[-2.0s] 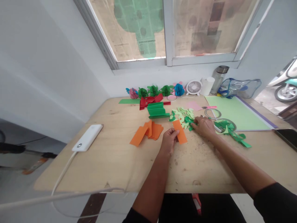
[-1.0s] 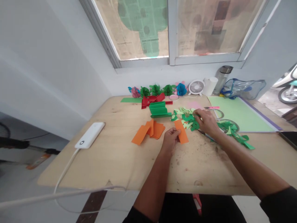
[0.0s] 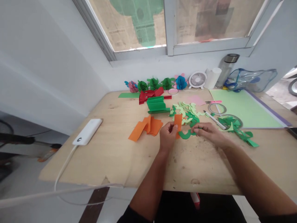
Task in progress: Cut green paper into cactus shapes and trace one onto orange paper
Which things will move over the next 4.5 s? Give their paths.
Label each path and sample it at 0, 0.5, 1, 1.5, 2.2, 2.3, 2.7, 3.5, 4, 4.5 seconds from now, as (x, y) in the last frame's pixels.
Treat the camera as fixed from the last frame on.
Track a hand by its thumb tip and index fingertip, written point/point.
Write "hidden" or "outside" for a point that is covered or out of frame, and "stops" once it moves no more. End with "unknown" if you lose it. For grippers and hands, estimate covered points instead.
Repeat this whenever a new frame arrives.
folded orange paper rectangle: (178, 125) (190, 128) (192, 133) (184, 133) (189, 145) (189, 143) (189, 137) (189, 137) (191, 138) (191, 138)
dark green half-cactus paper cutout: (187, 133) (189, 135) (192, 134) (195, 134) (192, 140) (192, 140) (190, 136) (190, 135) (192, 135) (194, 135)
left hand: (179, 126)/(179, 127) (186, 132)/(189, 130) (187, 132)/(188, 126) (184, 131)/(181, 132) (194, 136)/(193, 138) (194, 136)/(193, 138) (190, 134)/(188, 134) (190, 133)/(188, 135) (192, 135)/(188, 131) (191, 136)/(188, 136)
right hand: (192, 131)/(191, 135) (189, 129)/(192, 137) (195, 129)/(197, 134) (197, 129)/(199, 134) (197, 138)/(190, 136) (197, 138)/(190, 134) (196, 126)/(195, 119) (191, 126)/(197, 135) stops

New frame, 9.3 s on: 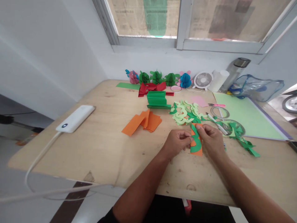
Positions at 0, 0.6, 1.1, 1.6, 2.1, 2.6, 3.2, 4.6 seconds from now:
folded orange paper rectangle: (197, 139) (196, 139) (196, 139) (197, 140) (197, 140) (197, 140) (197, 140) (194, 133)
dark green half-cactus paper cutout: (196, 138) (195, 138) (195, 139) (196, 139) (197, 140) (197, 140) (197, 139) (194, 132)
left hand: (194, 139)/(193, 142) (193, 139)/(191, 142) (193, 139)/(190, 141) (194, 140)/(191, 142) (193, 137)/(194, 141) (194, 138)/(193, 142) (195, 138)/(193, 142) (190, 133)/(190, 137)
right hand: (197, 126)/(201, 137) (196, 126)/(198, 136) (196, 126)/(199, 137) (193, 130)/(195, 134) (195, 128)/(195, 133) (194, 128)/(195, 133) (194, 128)/(196, 134) (192, 129)/(195, 135)

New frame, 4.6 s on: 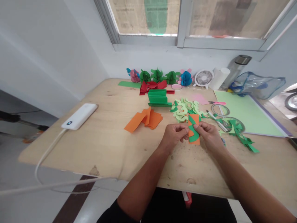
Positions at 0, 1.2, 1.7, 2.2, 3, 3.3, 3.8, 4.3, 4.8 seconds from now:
folded orange paper rectangle: (194, 129) (194, 130) (193, 130) (193, 130) (198, 125) stops
dark green half-cactus paper cutout: (194, 129) (193, 131) (192, 131) (192, 130) (198, 124) stops
left hand: (190, 130)/(190, 133) (191, 129)/(189, 134) (189, 129)/(187, 134) (190, 129)/(188, 133) (197, 137)/(194, 137) (195, 136)/(193, 140) (196, 135)/(189, 128) (194, 135)/(192, 130) (192, 132)/(191, 133)

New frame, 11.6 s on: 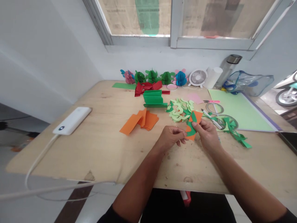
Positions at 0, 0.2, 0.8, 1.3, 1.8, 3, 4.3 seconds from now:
right hand: (192, 123)/(193, 129) (192, 123)/(193, 129) (196, 120)/(194, 127) (197, 120)/(195, 127) (197, 120)/(196, 127) (199, 118)/(197, 126) (189, 125)/(190, 130)

